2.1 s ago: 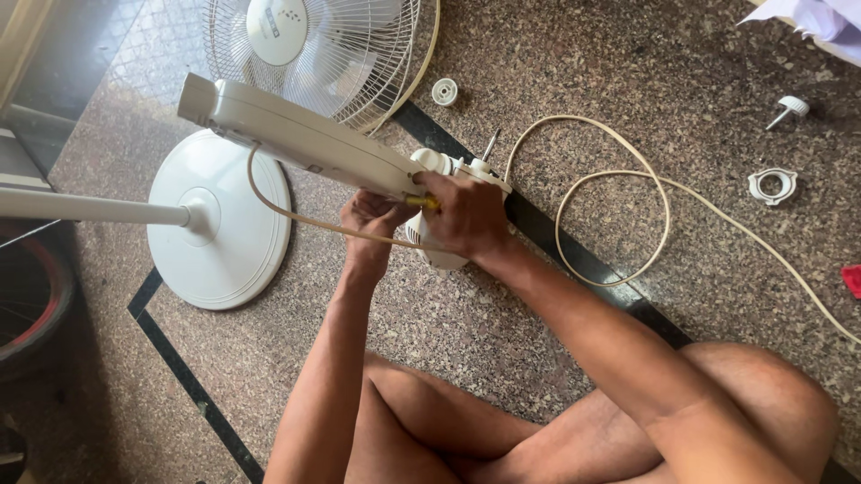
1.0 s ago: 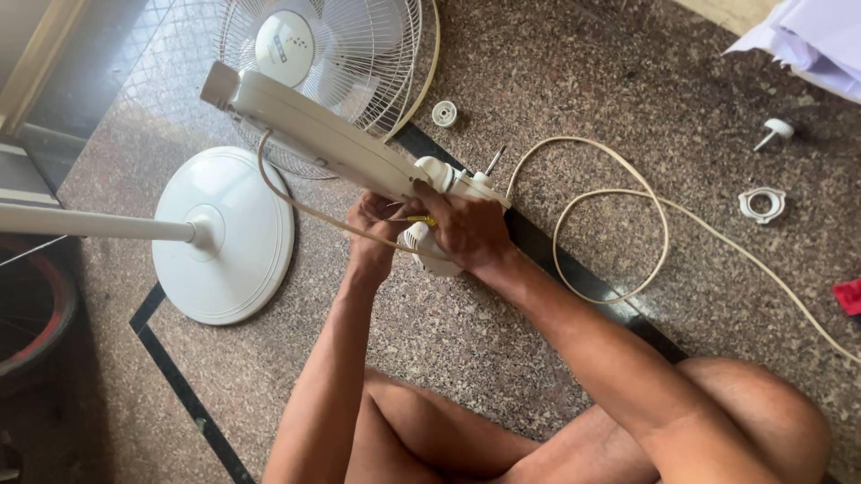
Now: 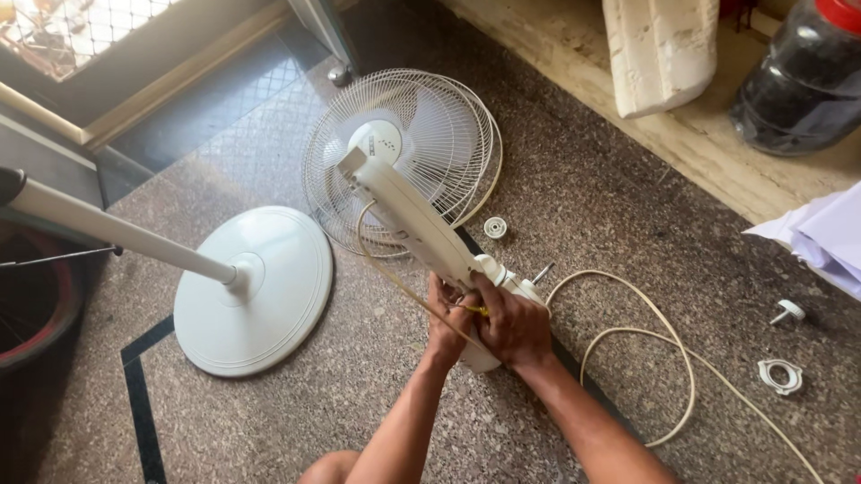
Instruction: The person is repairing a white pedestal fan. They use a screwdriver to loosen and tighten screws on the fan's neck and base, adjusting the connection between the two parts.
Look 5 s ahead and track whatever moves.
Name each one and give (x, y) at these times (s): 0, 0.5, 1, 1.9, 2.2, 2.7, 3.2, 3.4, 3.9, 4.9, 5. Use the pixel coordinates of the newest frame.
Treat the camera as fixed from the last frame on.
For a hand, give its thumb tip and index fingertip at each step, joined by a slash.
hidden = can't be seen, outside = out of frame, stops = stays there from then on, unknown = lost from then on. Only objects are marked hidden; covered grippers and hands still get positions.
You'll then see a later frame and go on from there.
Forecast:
white fan motor and neck assembly: (433, 242) (457, 219) (459, 220) (466, 224) (529, 220) (603, 206) (612, 212) (590, 213) (577, 228) (522, 194) (525, 196)
yellow-handled screwdriver: (478, 311) (499, 286) (503, 279) (563, 301) (570, 305) (626, 262) (642, 272) (692, 258) (656, 269) (589, 263) (588, 257)
left hand: (475, 296)/(459, 271) (494, 277)/(476, 255) (495, 269)/(477, 251) (510, 269)/(487, 256) (555, 279)/(525, 267) (566, 263)/(562, 264) (581, 259)/(602, 227) (573, 262)/(585, 223) (575, 278)/(555, 247) (550, 249)/(527, 218) (553, 253)/(533, 222)
right hand: (471, 301)/(479, 274) (482, 277)/(497, 250) (498, 263)/(504, 247) (526, 304)/(544, 281) (527, 305)/(554, 261) (584, 268)/(585, 255) (605, 272)/(597, 249) (662, 239)/(642, 241) (636, 247)/(613, 254) (596, 275)/(591, 265) (595, 269)/(593, 257)

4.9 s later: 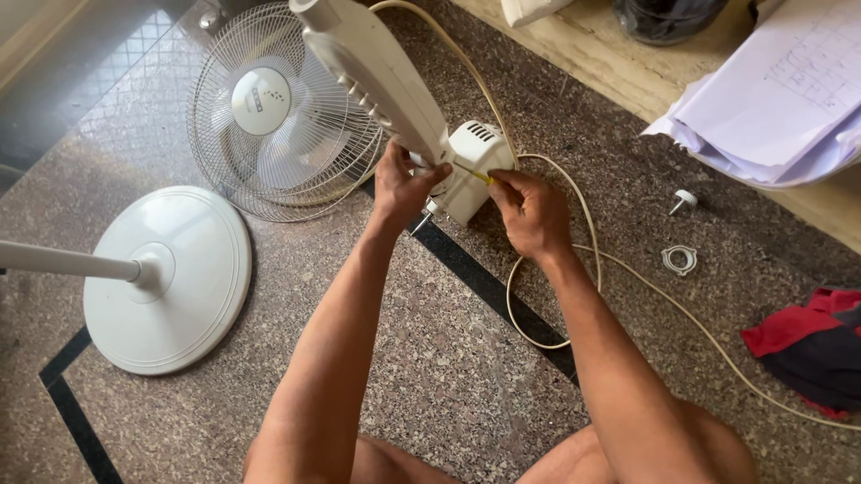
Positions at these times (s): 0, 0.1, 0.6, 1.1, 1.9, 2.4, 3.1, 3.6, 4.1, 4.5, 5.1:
white fan motor and neck assembly: (410, 118) (413, 119) (414, 114) (414, 115) (415, 119) (412, 116) (414, 119) (414, 119) (420, 122) (437, 131) (460, 143)
yellow-handled screwdriver: (486, 177) (483, 172) (483, 171) (481, 178) (484, 176) (484, 184) (488, 180) (488, 182) (491, 185) (507, 172) (514, 183)
left hand: (447, 170)/(422, 144) (449, 173)/(427, 147) (450, 171)/(429, 144) (452, 172)/(429, 146) (451, 176)/(428, 151) (450, 173)/(429, 149) (451, 175)/(429, 152) (450, 175)/(429, 152) (455, 177)/(430, 157) (466, 187)/(439, 172) (443, 185)/(448, 182)
right hand: (494, 187)/(489, 179) (492, 182)/(488, 170) (490, 182)/(489, 170) (483, 183)/(481, 167) (488, 180)/(496, 172) (479, 187)/(491, 185) (489, 181)/(496, 186) (488, 181)/(498, 185) (489, 185)/(497, 191) (511, 170)/(510, 172) (499, 195)/(509, 185)

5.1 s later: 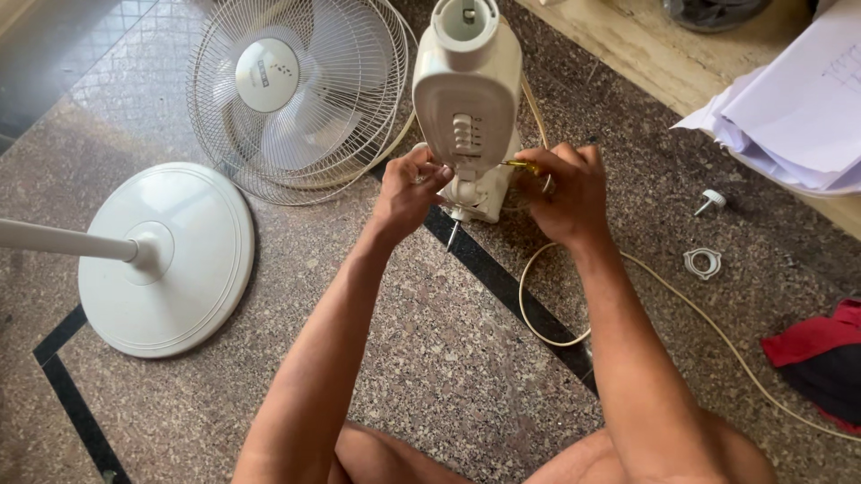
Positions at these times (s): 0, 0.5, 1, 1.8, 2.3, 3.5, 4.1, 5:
white fan motor and neck assembly: (468, 121) (477, 121) (489, 124) (507, 126) (476, 130) (486, 132) (480, 131) (497, 145)
left hand: (449, 167)/(454, 163) (461, 172)/(456, 169) (459, 170)/(462, 168) (465, 175)/(469, 176) (468, 181)/(452, 173) (448, 173)/(437, 170) (477, 221)/(440, 146) (491, 215)/(449, 158)
right hand: (510, 178)/(519, 167) (518, 169)/(506, 162) (495, 186)/(517, 179) (496, 174)/(514, 176) (466, 183)/(464, 153) (467, 197)/(483, 183) (458, 193)/(464, 173) (472, 194)/(478, 162)

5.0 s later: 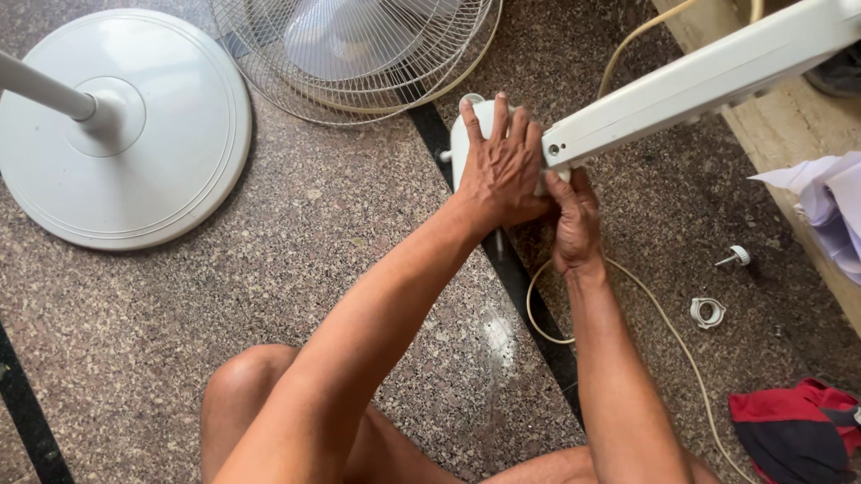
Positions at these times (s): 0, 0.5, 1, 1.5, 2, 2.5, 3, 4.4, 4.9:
white fan motor and neck assembly: (585, 134) (577, 155) (568, 173) (567, 177) (564, 215) (557, 213) (546, 207) stops
yellow-handled screwdriver: hidden hidden hidden hidden (610, 235) (597, 310) (588, 286) (613, 194) (603, 195)
left hand: (544, 202)/(526, 125) (530, 210)/(522, 142) (538, 210)/(528, 151) (540, 218)/(529, 154) (471, 252)/(466, 169) (457, 284)/(459, 210) (464, 259)/(428, 206) (472, 259)/(435, 213) (472, 260)/(437, 211)
right hand: (548, 176)/(556, 143) (546, 183)/(534, 162) (545, 200)/(531, 207) (551, 215)/(536, 223) (592, 249)/(601, 229) (594, 323)/(593, 302) (584, 286)/(593, 283) (602, 189)/(597, 190) (587, 186)/(592, 191)

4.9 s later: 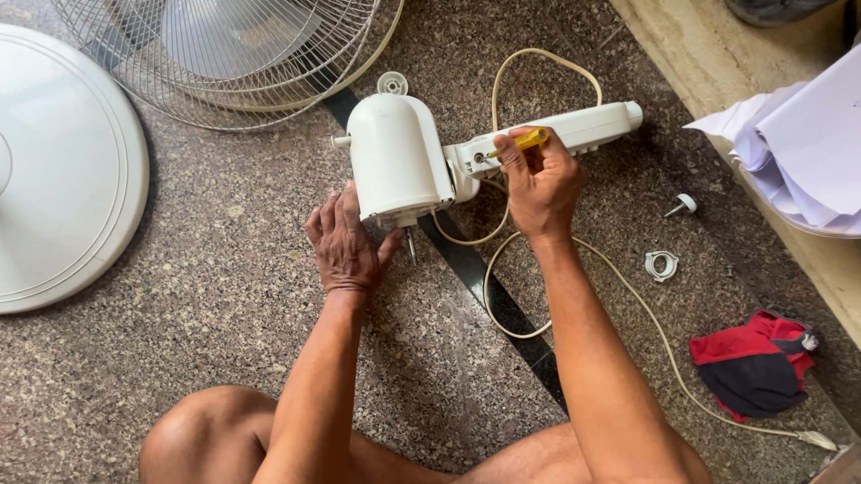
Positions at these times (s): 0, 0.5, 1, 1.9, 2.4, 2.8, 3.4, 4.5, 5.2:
yellow-handled screwdriver: (519, 144) (526, 141) (513, 152) (472, 172) (464, 176) (520, 159) (554, 125) (487, 193) (484, 177)
left hand: (402, 229)/(353, 185) (404, 230)/(354, 185) (404, 231)/(353, 184) (406, 232)/(356, 187) (404, 229)/(353, 185) (403, 229)/(354, 184) (400, 229)/(351, 180) (395, 219)/(347, 174) (392, 217)/(341, 169)
right hand: (499, 139)/(508, 140) (508, 137)/(512, 137) (503, 161)/(498, 157) (489, 159)/(491, 161) (483, 164)/(491, 170) (488, 168)/(495, 153) (536, 136)/(534, 131) (482, 163)/(472, 174) (465, 160)/(451, 172)

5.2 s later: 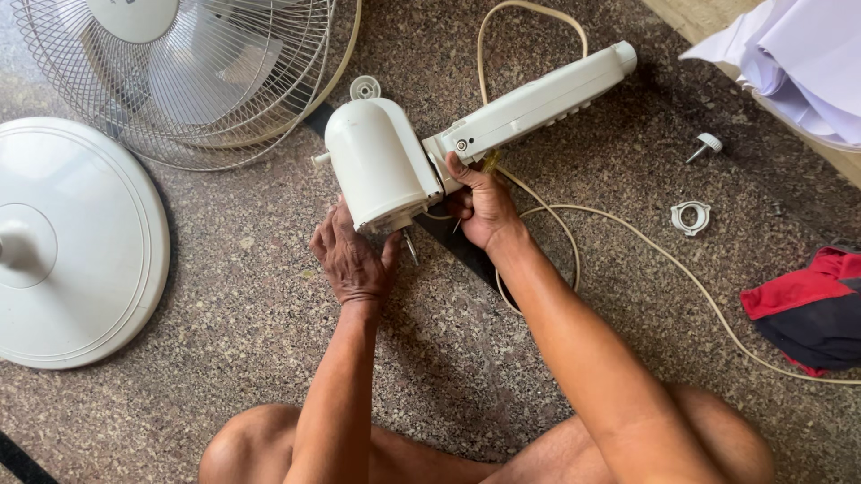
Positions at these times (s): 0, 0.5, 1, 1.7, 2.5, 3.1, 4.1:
left hand: (401, 231)/(342, 196) (400, 231)/(342, 197) (396, 229)/(341, 196) (415, 205)/(369, 172) (440, 170)/(451, 142) (444, 170)/(452, 143) (438, 169)/(442, 150)
right hand: (454, 161)/(451, 173) (443, 163)/(447, 174) (445, 163)/(442, 174) (446, 167)/(446, 163) (435, 174)/(447, 156) (434, 172)/(442, 158) (431, 175)/(434, 157)

